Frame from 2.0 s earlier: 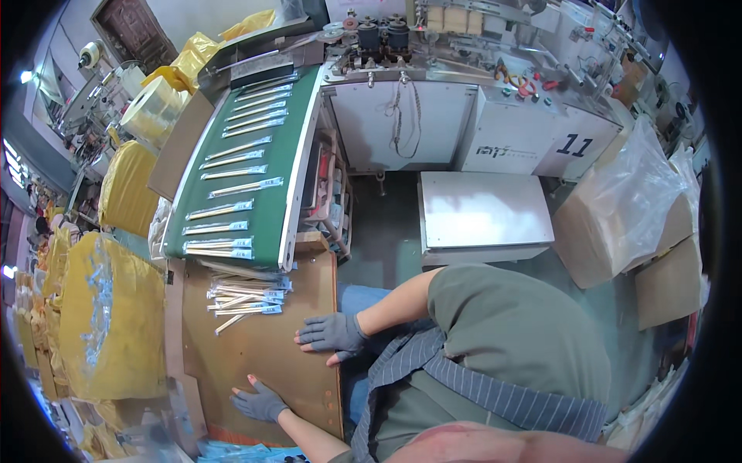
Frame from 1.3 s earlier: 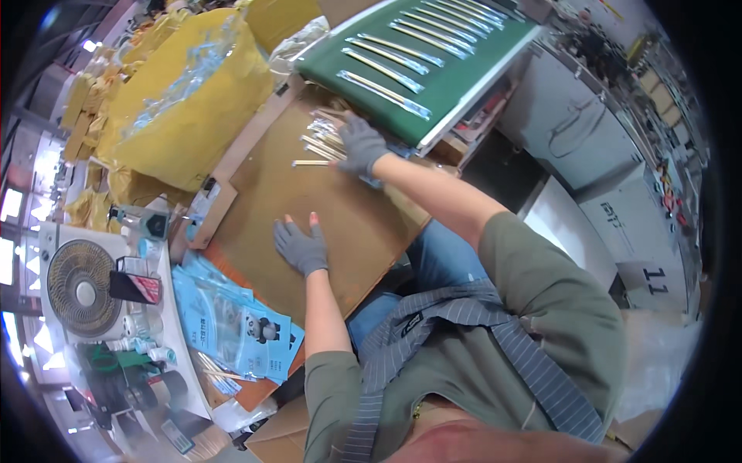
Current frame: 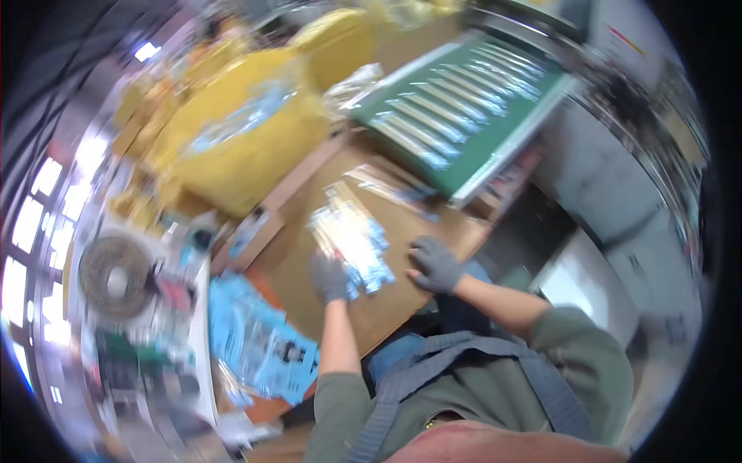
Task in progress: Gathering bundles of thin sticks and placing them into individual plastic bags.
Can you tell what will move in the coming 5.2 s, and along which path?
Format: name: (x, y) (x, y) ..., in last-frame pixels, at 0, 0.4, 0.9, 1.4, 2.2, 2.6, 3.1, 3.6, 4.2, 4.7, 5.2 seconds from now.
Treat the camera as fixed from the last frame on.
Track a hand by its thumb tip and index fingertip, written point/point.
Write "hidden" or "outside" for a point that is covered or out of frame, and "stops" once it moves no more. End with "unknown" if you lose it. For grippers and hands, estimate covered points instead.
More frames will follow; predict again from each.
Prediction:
bundle of wrapped chopsticks: (351, 238) (351, 238) (351, 238) (351, 238) (351, 238) (351, 238) (351, 238) (351, 238) (351, 238) (359, 233) (327, 238)
left hand: (335, 251)/(322, 250) (325, 254)/(310, 253) (324, 251)/(307, 253) (326, 251)/(307, 253) (327, 253)/(307, 254) (330, 253)/(310, 255) (331, 252)/(311, 254) (330, 259)/(310, 258) (330, 267)/(309, 265) (331, 232)/(326, 241) (330, 232)/(324, 225)
right hand: (412, 273)/(415, 255) (403, 275)/(405, 257) (403, 275)/(404, 256) (402, 275)/(404, 256) (404, 276)/(405, 256) (404, 273)/(407, 255) (406, 273)/(407, 255) (520, 110)/(525, 105) (480, 78)/(491, 73) (361, 179)/(377, 167) (319, 228)/(319, 219)

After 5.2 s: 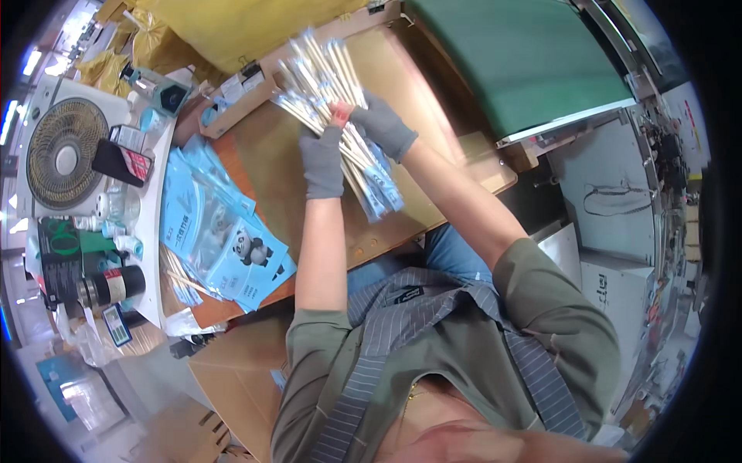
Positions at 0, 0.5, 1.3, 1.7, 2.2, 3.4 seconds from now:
bundle of wrapped chopsticks: (337, 122) (353, 205) (406, 298) (402, 299) (410, 283) (375, 334)
blue panda plastic bag: (224, 237) (224, 237) (217, 242) (226, 230) (305, 212) (372, 383)
left hand: (343, 115)/(335, 105) (376, 215)/(362, 171) (253, 277)/(242, 281) (271, 236)/(264, 240) (363, 234)/(353, 237) (295, 312)/(328, 278)
right hand: (333, 108)/(332, 95) (334, 216)/(324, 143) (370, 241)/(371, 251) (353, 254)/(327, 246) (368, 228)/(355, 226) (350, 420)/(333, 411)

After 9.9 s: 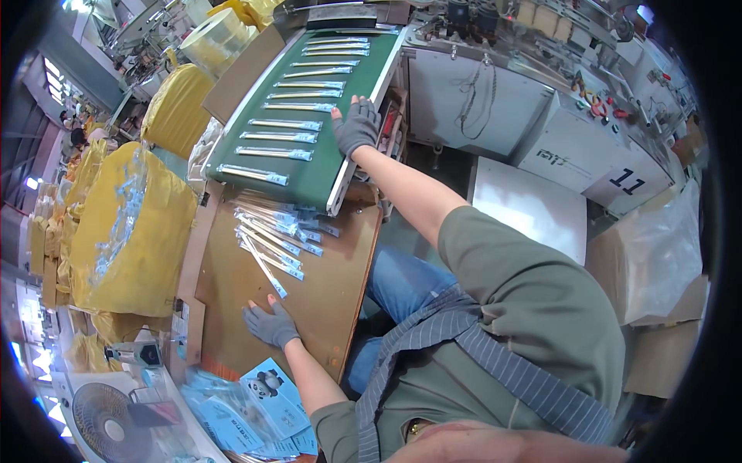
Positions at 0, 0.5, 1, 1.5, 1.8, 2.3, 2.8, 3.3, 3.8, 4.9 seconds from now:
bundle of wrapped chopsticks: (275, 234) (275, 234) (275, 234) (273, 245) (277, 253) (262, 282) (262, 282) (262, 282) (266, 271) (302, 336)
right hand: (334, 110)/(359, 96) (332, 112)/(358, 97) (332, 112)/(358, 97) (255, 240)/(248, 201) (262, 244)/(264, 221) (312, 252)/(300, 229) (366, 68)/(374, 64) (301, 96)/(307, 86) (244, 224)/(264, 206) (268, 342)/(241, 316)

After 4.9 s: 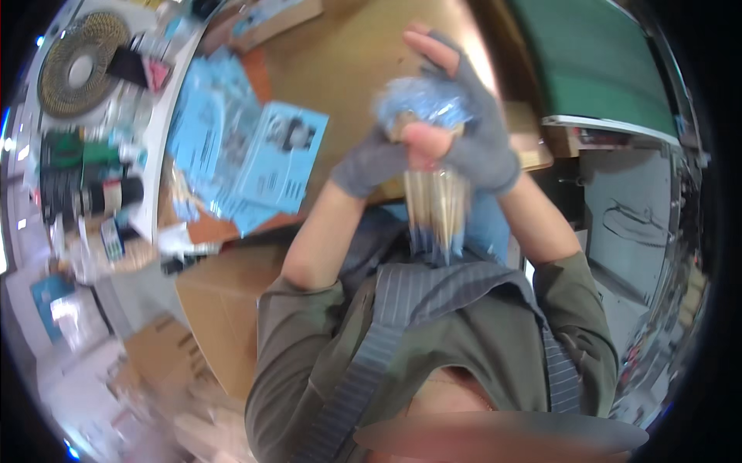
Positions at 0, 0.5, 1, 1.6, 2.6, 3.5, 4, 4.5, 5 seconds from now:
bundle of wrapped chopsticks: (431, 162) (434, 239) (410, 241) (425, 246) (295, 308) hidden hidden hidden hidden
blue panda plastic bag: (253, 148) (247, 154) (303, 155) (380, 165) (301, 368) hidden hidden hidden hidden
left hand: (428, 147)/(439, 118) (299, 178)/(285, 170) (359, 150)/(359, 151) (403, 234)/(409, 212) (311, 259)/(303, 218) (201, 285)/(203, 277) (389, 96)/(365, 70) (365, 67)/(336, 53) (369, 66)/(339, 52)
right hand: (404, 125)/(398, 65) (422, 162)/(415, 171) (371, 175)/(345, 156) (436, 224)/(415, 213) (300, 383)/(277, 372) (368, 185)/(347, 150) (416, 155)/(422, 130) stops

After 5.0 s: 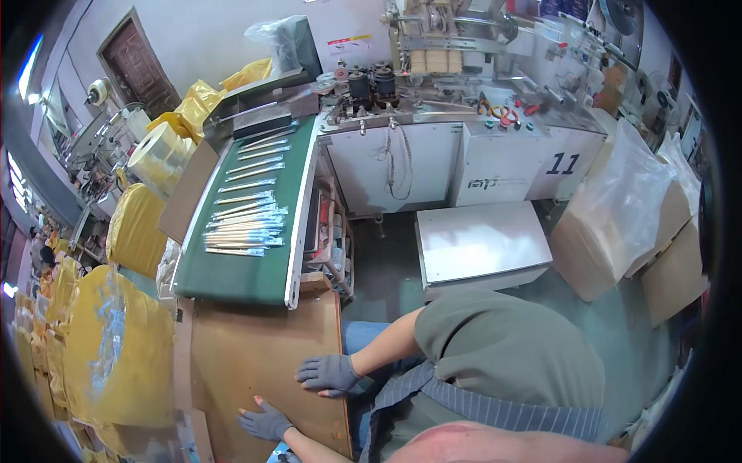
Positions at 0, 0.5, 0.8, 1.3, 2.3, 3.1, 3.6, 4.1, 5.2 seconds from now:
bundle of wrapped chopsticks: (243, 229) (243, 229) (243, 229) (243, 229) (242, 357) (257, 384) stops
right hand: (323, 394)/(307, 387) (322, 395)/(307, 388) (323, 396)/(307, 389) (325, 396)/(309, 388) (249, 355)/(246, 329) (313, 365)/(301, 346) stops

